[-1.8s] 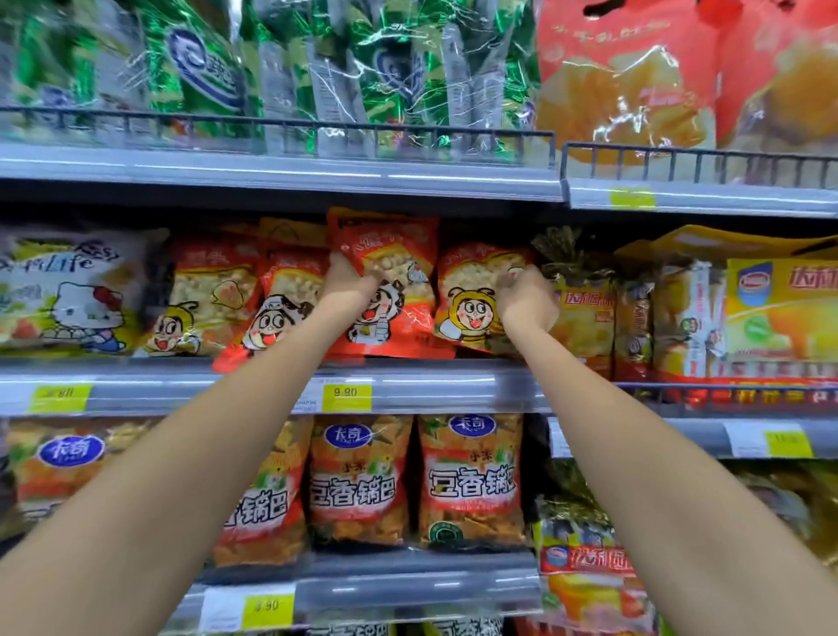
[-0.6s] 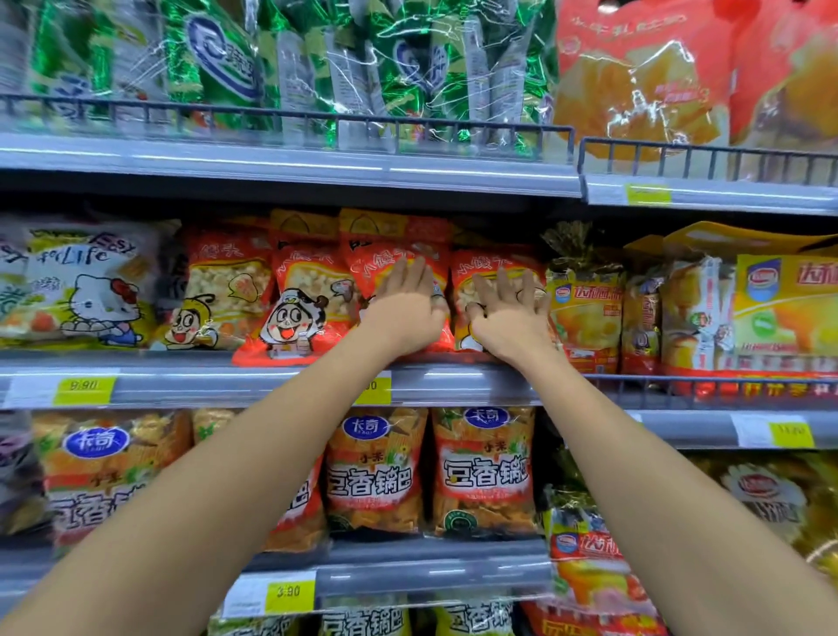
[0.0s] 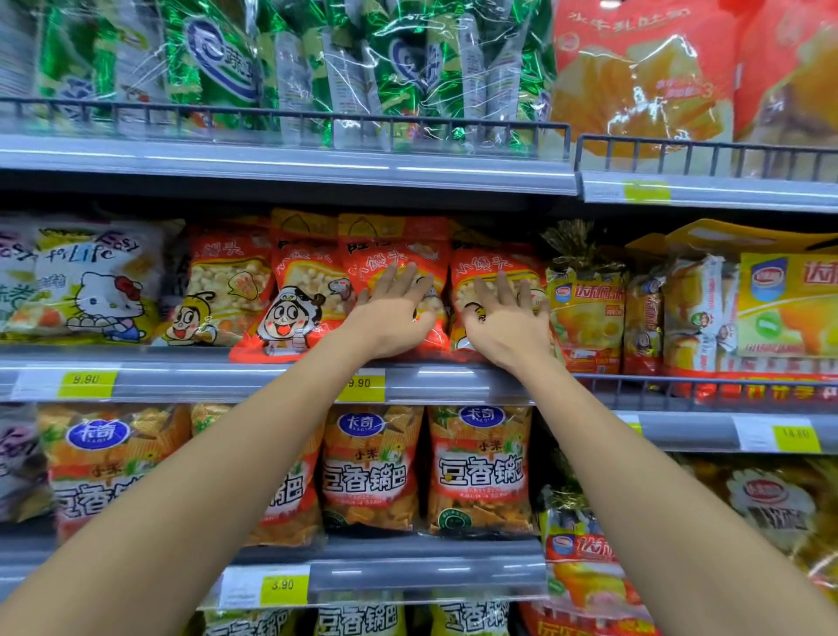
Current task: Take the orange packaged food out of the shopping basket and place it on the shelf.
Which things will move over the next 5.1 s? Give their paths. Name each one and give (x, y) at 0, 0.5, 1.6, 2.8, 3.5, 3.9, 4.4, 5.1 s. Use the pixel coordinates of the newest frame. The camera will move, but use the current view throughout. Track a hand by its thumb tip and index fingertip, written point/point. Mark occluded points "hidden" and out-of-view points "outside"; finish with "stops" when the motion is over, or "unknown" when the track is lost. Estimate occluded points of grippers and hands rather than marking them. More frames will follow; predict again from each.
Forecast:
orange snack bag with white cartoon face: (395, 285) (392, 282) (393, 285) (401, 294) stops
orange snack bag with white cartoon face: (296, 302) (296, 302) (296, 302) (296, 302) (296, 302) (273, 298) (264, 297) (286, 292)
orange snack bag with yellow bee: (223, 288) (223, 288) (223, 288) (223, 288) (223, 288) (227, 283) (197, 284) (191, 288)
left hand: (429, 310)/(429, 271) (444, 309)/(424, 267) (369, 303)/(350, 276) (459, 317)/(432, 273) (266, 288)/(238, 272) (242, 317)/(193, 296) (238, 278)/(222, 249) (300, 282)/(268, 266)
right hand: (468, 306)/(478, 275) (477, 315)/(483, 283) (434, 281)/(431, 282) (468, 301)/(493, 273) (353, 286)/(362, 265) (277, 305)/(292, 331) (282, 287)/(303, 276) (382, 288)/(407, 259)

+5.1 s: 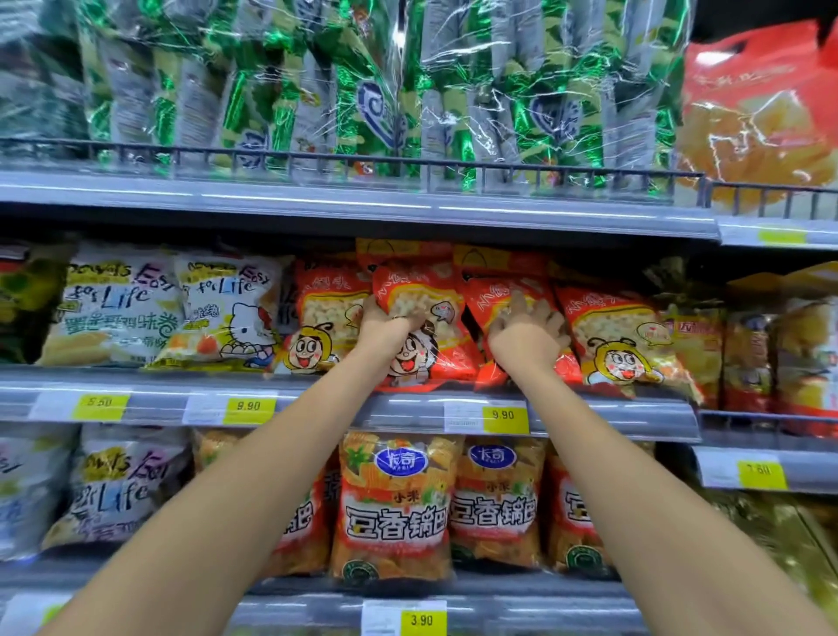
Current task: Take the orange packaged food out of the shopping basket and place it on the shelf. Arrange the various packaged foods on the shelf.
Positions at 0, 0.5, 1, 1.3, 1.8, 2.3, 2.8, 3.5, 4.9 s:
orange snack bag with yellow bee: (622, 341) (622, 341) (622, 341) (622, 341) (622, 341) (621, 338) (638, 339) (536, 335) hidden
white Hello Kitty snack bag: (225, 312) (225, 312) (225, 312) (225, 312) (225, 312) (225, 312) (225, 312) (238, 309) (246, 306)
white and green snack bag: (115, 307) (115, 307) (115, 307) (115, 307) (115, 307) (115, 307) (115, 307) (115, 307) (142, 302)
left hand: (429, 315)/(388, 299) (428, 310)/(381, 295) (387, 302)/(369, 286) (358, 330)/(346, 297) (361, 324)/(348, 290) (468, 350)/(447, 306) (446, 350)/(435, 307) (210, 309)/(198, 306) (138, 334)/(136, 279)
right hand: (502, 322)/(521, 293) (494, 328)/(521, 295) (485, 323)/(498, 299) (394, 320)/(389, 286) (393, 324)/(402, 297) (565, 342)/(578, 336) (537, 341)/(554, 335) (239, 308)/(270, 295) (196, 326)/(227, 281)

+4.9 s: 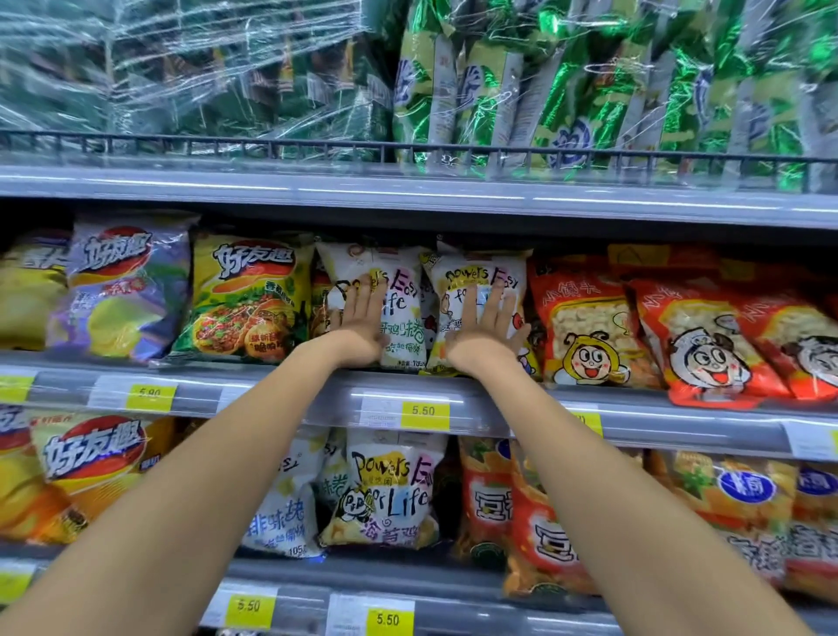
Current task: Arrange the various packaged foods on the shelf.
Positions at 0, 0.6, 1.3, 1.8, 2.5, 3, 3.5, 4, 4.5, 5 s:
yellow and green chip bag: (245, 299) (245, 299) (253, 291) (270, 291) (256, 286) (251, 292) (240, 297) stops
yellow potato chip bag: (29, 291) (29, 291) (29, 291) (29, 291) (29, 291) (29, 291) (29, 291) (18, 273) (39, 273) (27, 277)
left hand: (385, 337)/(379, 281) (405, 351)/(390, 284) (283, 338)/(257, 288) (256, 311)/(228, 264) (202, 323)/(207, 272) (162, 307)/(137, 256) (2, 314)/outside outside outside outside
right hand: (450, 330)/(474, 284) (458, 325)/(487, 286) (348, 331)/(349, 299) (259, 295)/(300, 272) (243, 319)/(245, 284) (209, 312)/(232, 273) (75, 298)/(112, 267) outside/(34, 267) outside/(63, 254) outside/(53, 247)

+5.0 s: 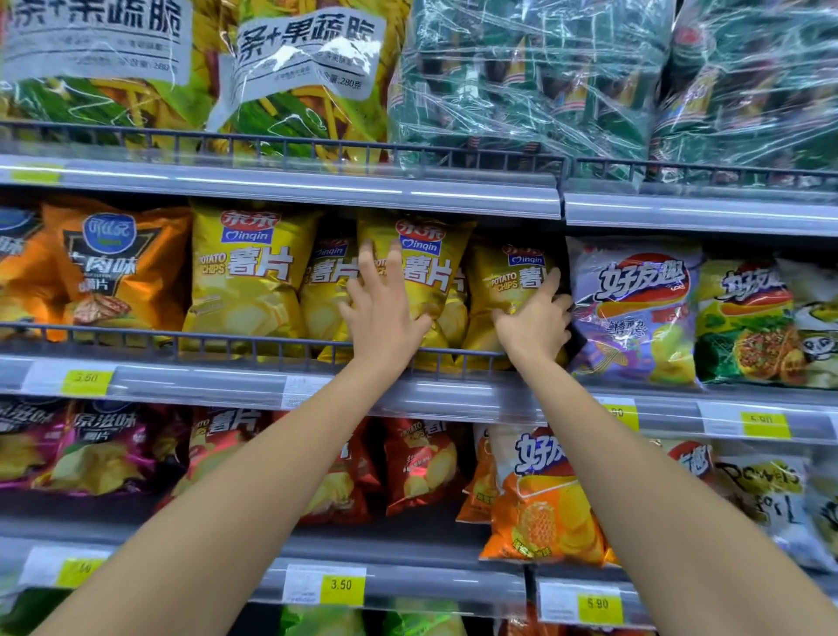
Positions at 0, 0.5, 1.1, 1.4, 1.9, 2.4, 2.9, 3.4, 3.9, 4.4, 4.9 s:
yellow potato chip bag: (409, 286) (396, 284) (386, 282) (389, 280) (395, 285) (395, 285) (397, 283) (396, 287) (392, 284) (382, 285) (382, 285)
yellow potato chip bag: (249, 278) (249, 278) (249, 278) (249, 278) (249, 278) (261, 275) (272, 277) stops
left hand: (430, 313)/(392, 245) (421, 313)/(382, 250) (412, 308)/(364, 249) (423, 308)/(368, 251) (380, 283)/(325, 235) (292, 293)/(225, 236) (306, 301)/(241, 246) (299, 310)/(247, 250) (273, 313)/(260, 258) (72, 314)/(85, 265) (53, 290)/(41, 238)
right hand: (496, 309)/(559, 271) (485, 312)/(541, 268) (501, 318)/(559, 280) (482, 312)/(545, 276) (476, 312)/(542, 274) (472, 314)/(525, 279) (350, 303)/(383, 245) (345, 302)/(378, 247) (338, 291)/(380, 253) (110, 287)/(132, 235) (68, 286)/(102, 235)

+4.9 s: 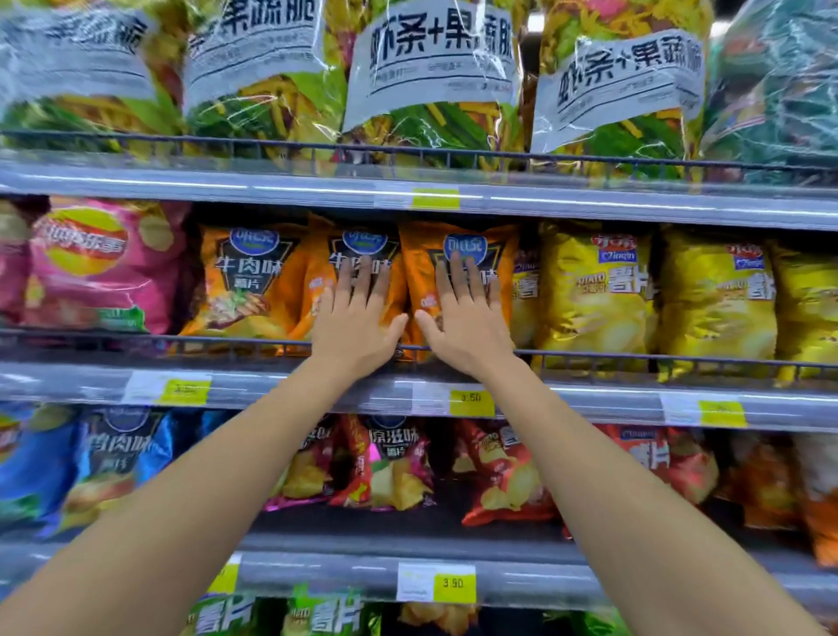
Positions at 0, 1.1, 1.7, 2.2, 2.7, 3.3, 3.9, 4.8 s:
left hand: (407, 313)/(381, 261) (293, 305)/(261, 259) (266, 355)/(266, 314) (285, 512)/(296, 459) (325, 484)/(317, 434) (316, 493)/(312, 433) (319, 479)/(323, 421) (422, 513)/(419, 470)
right hand: (420, 308)/(443, 257) (325, 309)/(334, 259) (296, 352)/(328, 306) (332, 512)/(355, 463) (342, 481)/(371, 438) (349, 488)/(366, 449) (356, 487)/(373, 441) (473, 510)/(487, 484)

